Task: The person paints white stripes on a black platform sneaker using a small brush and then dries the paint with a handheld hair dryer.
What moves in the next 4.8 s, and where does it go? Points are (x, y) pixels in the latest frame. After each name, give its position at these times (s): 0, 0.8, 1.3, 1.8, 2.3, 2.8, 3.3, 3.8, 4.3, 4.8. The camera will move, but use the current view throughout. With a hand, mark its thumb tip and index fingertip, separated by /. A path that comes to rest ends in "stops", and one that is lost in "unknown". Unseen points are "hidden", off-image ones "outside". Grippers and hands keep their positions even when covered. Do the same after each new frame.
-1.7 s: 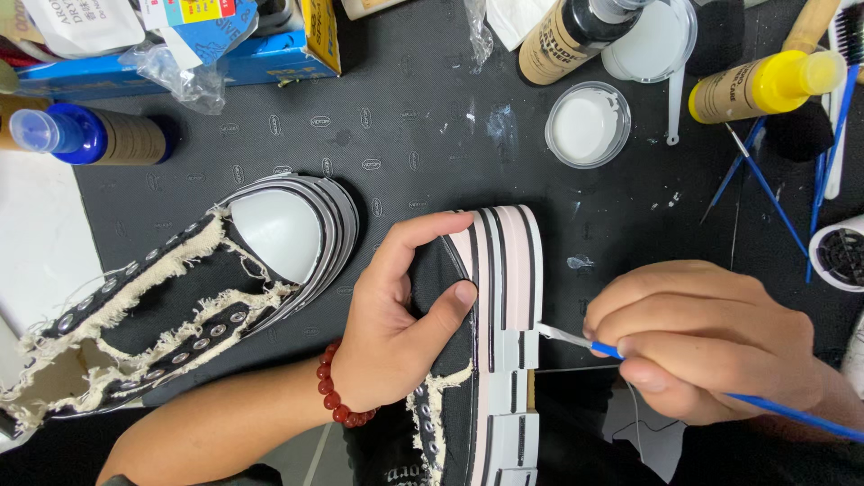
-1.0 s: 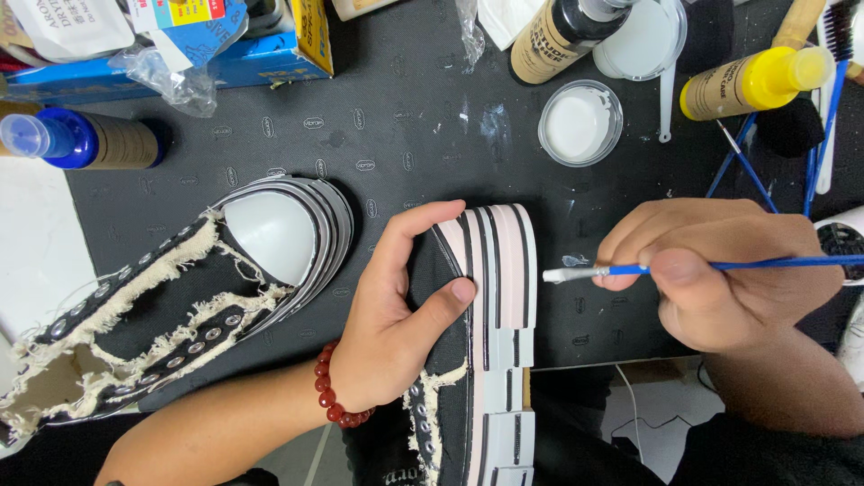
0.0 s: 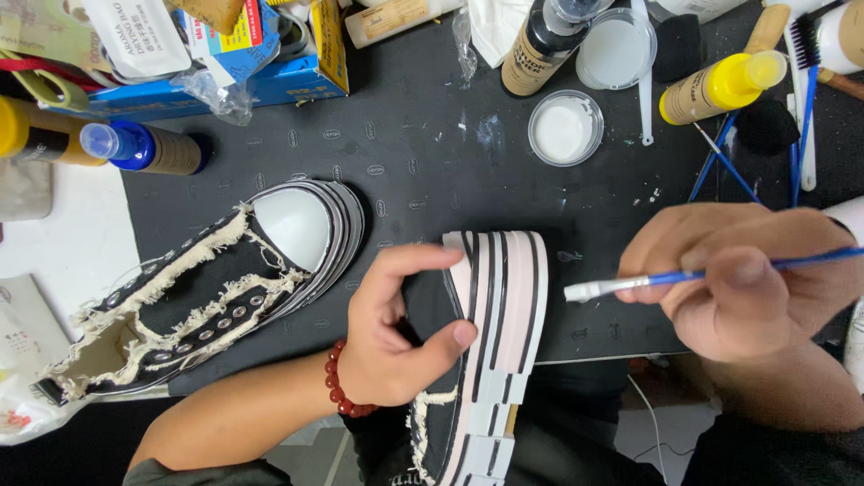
small blue-handled paintbrush: (709, 273) (702, 368) (693, 390) (692, 371) (700, 328) (710, 273) (706, 268) (699, 274) (698, 267) (707, 278)
left hand: (462, 329)/(449, 258) (465, 372)/(442, 329) (464, 367)/(441, 321) (464, 367)/(443, 320) (472, 380)/(457, 338) (475, 375)/(463, 346) (468, 376)/(452, 332) (466, 383)/(451, 349) (466, 387)/(449, 358) (467, 388)/(453, 357)
right hand: (726, 266)/(697, 245) (698, 376)/(679, 341) (660, 399)/(644, 366) (671, 375)/(665, 344) (661, 313)/(665, 289) (680, 252)/(649, 270) (709, 264)/(680, 249) (690, 270)/(659, 274) (692, 268)/(662, 259) (692, 275)/(665, 267)

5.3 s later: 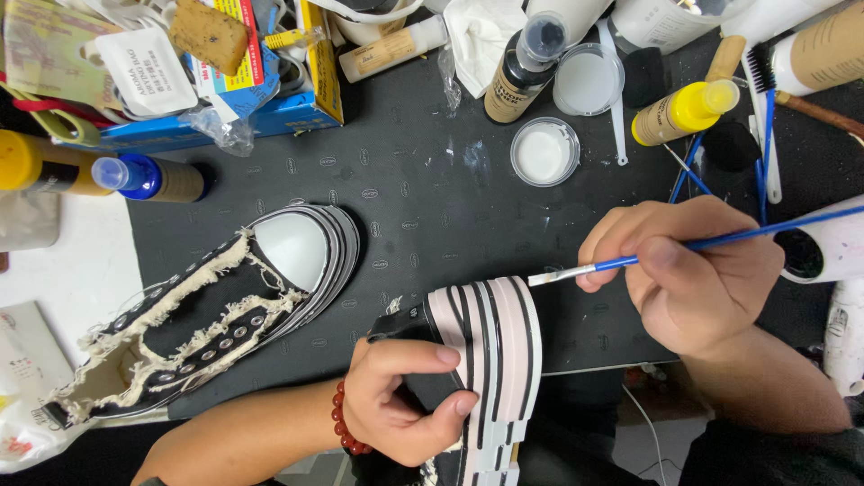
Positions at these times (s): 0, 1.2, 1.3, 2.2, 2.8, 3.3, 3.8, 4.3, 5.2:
black platform sneaker with pink striped sole: (473, 378) (542, 350) (555, 353) (507, 323) (480, 329) (476, 327) (507, 337) (524, 372) (536, 399)
small blue-handled paintbrush: (695, 246) hidden hidden (710, 87) (587, 94) (588, 97) hidden hidden hidden
left hand: (461, 392)/(443, 353) (534, 324)/(502, 239) (531, 345)/(507, 287) (460, 314)/(409, 270) (436, 308)/(382, 242) (429, 308)/(376, 240) (474, 351)/(440, 309) (497, 400)/(477, 388) (508, 437)/(489, 429)

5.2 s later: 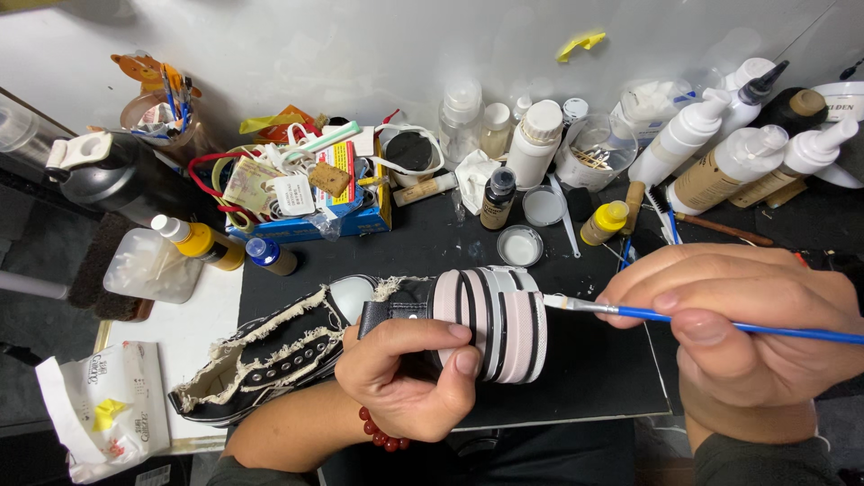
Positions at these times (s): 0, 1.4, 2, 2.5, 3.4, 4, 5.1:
black platform sneaker with pink striped sole: (475, 320) (468, 307) (463, 301) (462, 301) (458, 291) (453, 288) (448, 285)
small blue-handled paintbrush: (702, 321) (638, 432) (634, 423) (644, 425) (618, 414) (613, 412) (599, 426)
left hand: (465, 349)/(452, 334) (461, 331)/(445, 314) (457, 318)/(437, 300) (457, 318)/(436, 298) (450, 307)/(425, 285) (447, 302)/(422, 281) (440, 297)/(415, 276)
right hand: (682, 294)/(665, 289) (610, 440)/(628, 412) (612, 445)/(616, 405) (629, 452)/(635, 407) (578, 430)/(591, 398) (580, 424)/(592, 386) (559, 424)/(578, 397)

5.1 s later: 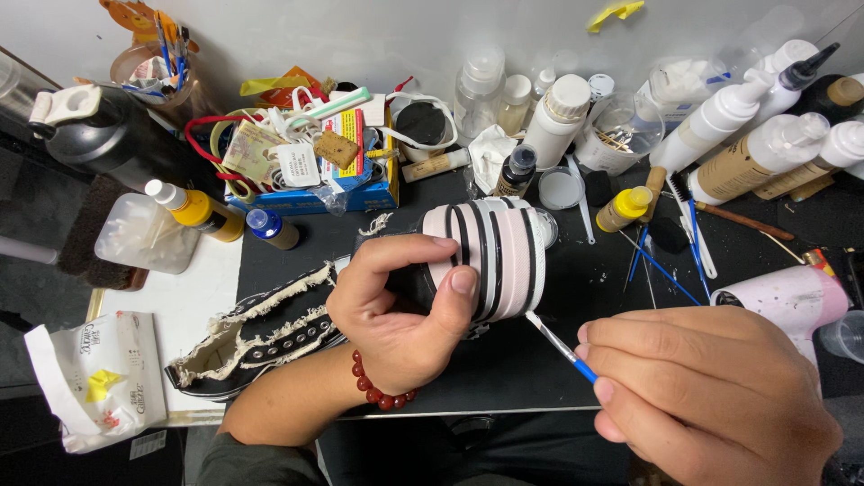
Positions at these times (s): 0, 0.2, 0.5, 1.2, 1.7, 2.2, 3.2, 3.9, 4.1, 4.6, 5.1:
black platform sneaker with pink striped sole: (470, 259) (476, 263) (479, 267) (481, 271) (470, 258) (464, 250) (452, 242) (447, 242) (445, 239) (442, 236) (465, 252)
small blue-handled paintbrush: (628, 412) (648, 398) (661, 389) (665, 391) (621, 411) (619, 398) (601, 386) (577, 386) (578, 383) (565, 387) (708, 321)
left hand: (460, 272)/(436, 249) (466, 279)/(442, 255) (472, 285)/(446, 259) (474, 288)/(448, 262) (456, 264)/(433, 237) (453, 252)/(430, 225) (434, 224)/(414, 205) (429, 218)/(409, 201) (427, 214)/(404, 197) (424, 207)/(402, 192) (452, 249)/(429, 226)
right hand: (582, 407)/(609, 382) (612, 408)/(633, 375) (630, 411)/(651, 372) (632, 403)/(657, 369) (579, 410)/(606, 386) (565, 397)/(591, 370) (560, 380)/(576, 350) (535, 368)/(549, 341) (535, 367)/(549, 343) (523, 371)/(533, 342) (724, 320)/(717, 293)

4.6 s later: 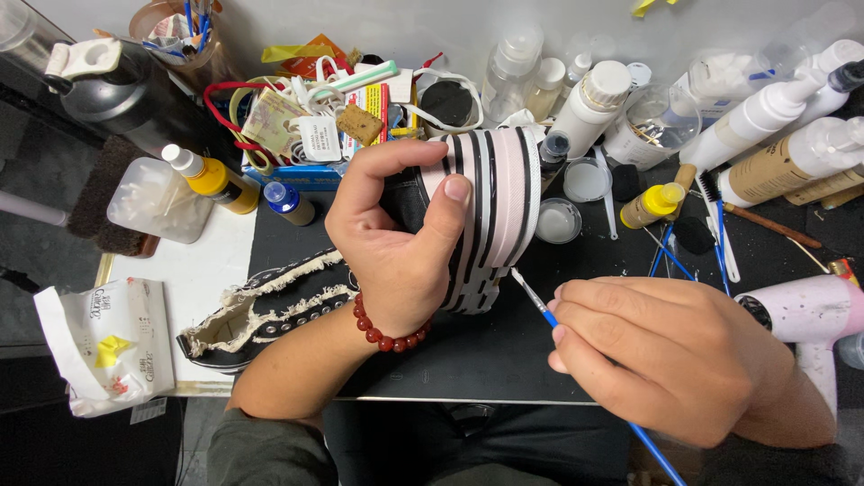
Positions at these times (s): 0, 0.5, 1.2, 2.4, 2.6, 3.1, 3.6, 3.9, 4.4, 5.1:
black platform sneaker with pink striped sole: (474, 213) (497, 231) (529, 277) stops
small blue-handled paintbrush: (599, 378) (771, 318) (819, 337) (820, 368) (825, 345) (847, 343) (854, 336) (853, 295) (849, 302) (860, 353)
left hand: (458, 180)/(434, 163) (484, 227)/(461, 201) (519, 305)/(503, 286) (522, 309)/(508, 296) (521, 308)/(508, 298) (521, 311)/(510, 301) (530, 325)/(529, 322) stops
right hand: (552, 359)/(570, 329) (791, 317)/(782, 288) outside/(806, 300) (835, 363)/(781, 331) (826, 342)/(778, 310) (825, 341)/(789, 305) (861, 314)/(804, 301) (853, 269)/(804, 269) (851, 270)/(798, 272) (819, 336)/(790, 310)

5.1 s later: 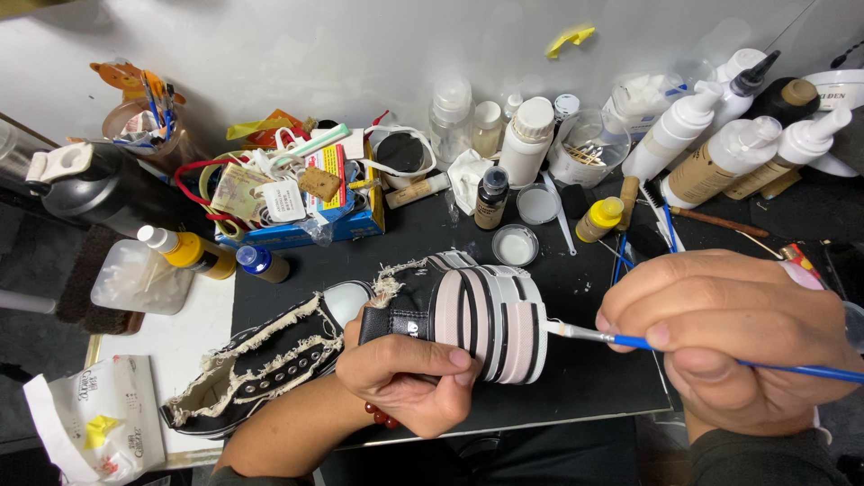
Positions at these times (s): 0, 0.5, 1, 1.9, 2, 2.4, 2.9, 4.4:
black platform sneaker with pink striped sole: (463, 319) (461, 316) (458, 310) (456, 306) (456, 306) (452, 305) (451, 306) (474, 333)
small blue-handled paintbrush: (706, 352) (704, 355) (705, 370) (671, 438) (679, 423) (684, 410) (701, 314) (707, 382)
left hand: (462, 357)/(460, 358) (462, 353)/(457, 356) (453, 345)/(449, 350) (451, 340)/(443, 337) (451, 340)/(443, 337) (446, 334)/(432, 331) (446, 334)/(433, 334) (475, 341)/(460, 309)
right hand: (668, 342)/(658, 320) (662, 353)/(649, 327) (671, 362)/(658, 343) (608, 440)/(640, 406) (618, 421)/(648, 388) (641, 415)/(657, 381) (693, 318)/(653, 289) (661, 365)/(675, 350)

